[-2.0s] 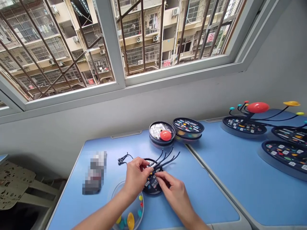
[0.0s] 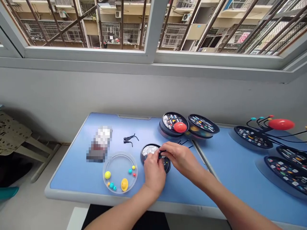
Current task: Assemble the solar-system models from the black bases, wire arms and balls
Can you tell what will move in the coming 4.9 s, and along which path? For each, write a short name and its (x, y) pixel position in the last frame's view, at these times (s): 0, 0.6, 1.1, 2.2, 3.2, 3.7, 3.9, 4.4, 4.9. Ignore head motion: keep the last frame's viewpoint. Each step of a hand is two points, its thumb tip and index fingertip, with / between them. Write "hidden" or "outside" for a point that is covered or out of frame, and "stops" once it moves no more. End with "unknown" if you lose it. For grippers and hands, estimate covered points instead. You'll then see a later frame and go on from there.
longer curved black wire arm: (132, 136) (132, 136) (132, 136) (132, 136) (132, 136) (132, 136) (132, 136) (131, 136) (129, 127)
left hand: (159, 158)/(162, 150) (158, 153)/(163, 157) (157, 153)/(164, 156) (163, 152)/(164, 146) (158, 152)/(160, 156) (150, 149)/(150, 142) (123, 136)/(125, 135) (124, 138)/(125, 140) (126, 133)/(123, 134)
right hand: (165, 150)/(160, 155) (165, 148)/(163, 157) (163, 149)/(162, 156) (162, 156)/(157, 154) (166, 156)/(166, 148) (178, 171)/(175, 171) (180, 174)/(177, 173) stops

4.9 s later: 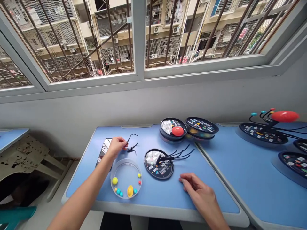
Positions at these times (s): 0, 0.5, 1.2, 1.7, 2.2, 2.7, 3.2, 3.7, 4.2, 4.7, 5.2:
longer curved black wire arm: (131, 137) (172, 193) (166, 150) (167, 151) (169, 152) (168, 152) (168, 152) (169, 151) (166, 151) (170, 154) hidden
left hand: (129, 143)/(126, 144) (167, 192)/(166, 194) (161, 155)/(161, 153) (163, 156)/(163, 155) (161, 156)/(162, 157) (163, 156)/(165, 156) (163, 156)/(164, 153) (161, 156)/(162, 158) (161, 158)/(161, 159) (162, 159)/(165, 157) (137, 145)/(138, 146)
right hand: (182, 179)/(181, 180) (171, 186)/(170, 194) (177, 176)/(173, 179) (177, 176)/(173, 179) (177, 176)/(174, 181) (174, 175)/(169, 176) (168, 163)/(161, 157) (164, 159)/(161, 159) (169, 167)/(164, 161) (175, 162)/(169, 155) (183, 172)/(178, 171)

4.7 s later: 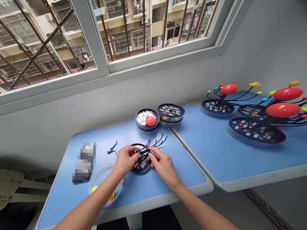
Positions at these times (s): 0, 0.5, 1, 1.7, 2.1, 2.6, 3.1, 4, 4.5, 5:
curved black wire arm: (114, 146) (113, 147) (113, 146) (139, 145) (143, 147) (139, 147) (140, 145) (140, 147) (141, 148) (144, 152)
left hand: (137, 154)/(141, 151) (113, 146)/(115, 147) (113, 148)/(113, 148) (136, 150)/(137, 151) (137, 151)/(138, 151) (138, 150)/(139, 152) (138, 151)/(139, 152) (138, 152)/(138, 152) (139, 154)/(139, 154) (139, 156)/(140, 154)
right hand: (149, 154)/(145, 148) (156, 161)/(153, 161) (158, 164)/(154, 164) (159, 163)/(154, 164) (159, 163)/(155, 164) (159, 163)/(154, 164) (151, 159)/(145, 155) (137, 152)/(137, 154) (139, 154)/(138, 149) (152, 158)/(151, 153)

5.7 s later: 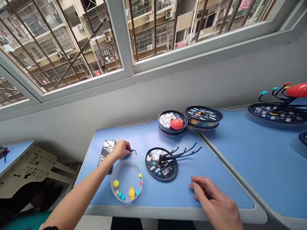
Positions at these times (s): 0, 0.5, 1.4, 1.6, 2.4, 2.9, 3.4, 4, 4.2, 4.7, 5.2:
short curved black wire arm: (132, 151) (156, 146) (169, 153) (169, 153) (158, 159) hidden hidden hidden hidden hidden hidden
large red sun ball: (177, 124) (177, 124) (177, 124) (177, 124) (177, 124) (177, 124) (175, 126) (181, 123) (191, 147) (197, 170) (168, 144)
left hand: (129, 154)/(131, 152) (160, 155)/(158, 149) (161, 155)/(166, 155) (162, 156)/(166, 156) (159, 171)/(159, 156) (160, 160)/(166, 156) (159, 160)/(163, 155) (158, 164)/(152, 152) (160, 189)/(163, 178) (155, 195)/(160, 185) (161, 161)/(159, 149)
right hand: (194, 183)/(190, 183) (196, 182)/(191, 183) (198, 182)/(193, 184) (198, 182)/(193, 184) (162, 153)/(165, 160) (162, 153)/(166, 162) (168, 136)/(164, 134) (175, 131)/(173, 118) (201, 165)/(181, 138) (207, 193)/(185, 160) (161, 154)/(157, 142)

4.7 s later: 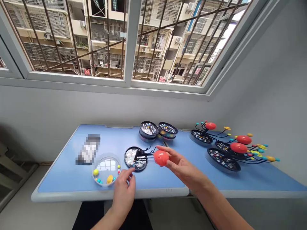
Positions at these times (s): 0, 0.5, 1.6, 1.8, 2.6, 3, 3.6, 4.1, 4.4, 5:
large red sun ball: (161, 158) (145, 143) (144, 146) (145, 146) (144, 147) (144, 147) (144, 147) (143, 148) (141, 149) (139, 147)
left hand: (132, 175)/(136, 169) (138, 154)/(139, 146) (139, 153)/(142, 148) (139, 153)/(142, 149) (140, 153)/(143, 150) (140, 153)/(143, 150) (140, 153)/(143, 152) (139, 151)/(144, 153) (138, 150)/(143, 151) (137, 151)/(141, 152)
right hand: (166, 161)/(157, 148) (142, 145)/(139, 138) (140, 149)/(138, 143) (140, 149)/(139, 143) (140, 150)/(137, 146) (142, 150)/(138, 147) (140, 151)/(138, 147) (139, 148)/(137, 150) (140, 147)/(138, 151) (142, 151)/(133, 140)

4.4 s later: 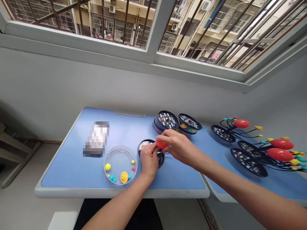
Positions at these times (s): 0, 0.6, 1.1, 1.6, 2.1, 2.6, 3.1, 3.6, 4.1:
clear plastic tub of small balls: (120, 165) (120, 165) (120, 165) (120, 165) (120, 165) (120, 165) (126, 148) (125, 151) (125, 151)
yellow planet ball: (107, 167) (107, 167) (107, 167) (107, 167) (107, 167) (107, 167) (107, 167) (123, 145) (176, 175)
left hand: (158, 145)/(164, 147) (156, 147)/(161, 147) outside (118, 210)/(122, 207) (120, 215)/(124, 213) (111, 196)/(121, 188) (118, 179)/(125, 173) (116, 179)/(124, 173) (134, 188)/(144, 182)
right hand: (163, 144)/(160, 147) (166, 148)/(157, 135) (174, 188)/(170, 187) (171, 182)/(167, 178) (171, 184)/(166, 180) (139, 184)/(132, 184) (134, 156)/(129, 155) (126, 146)/(121, 147) (177, 174)/(171, 172)

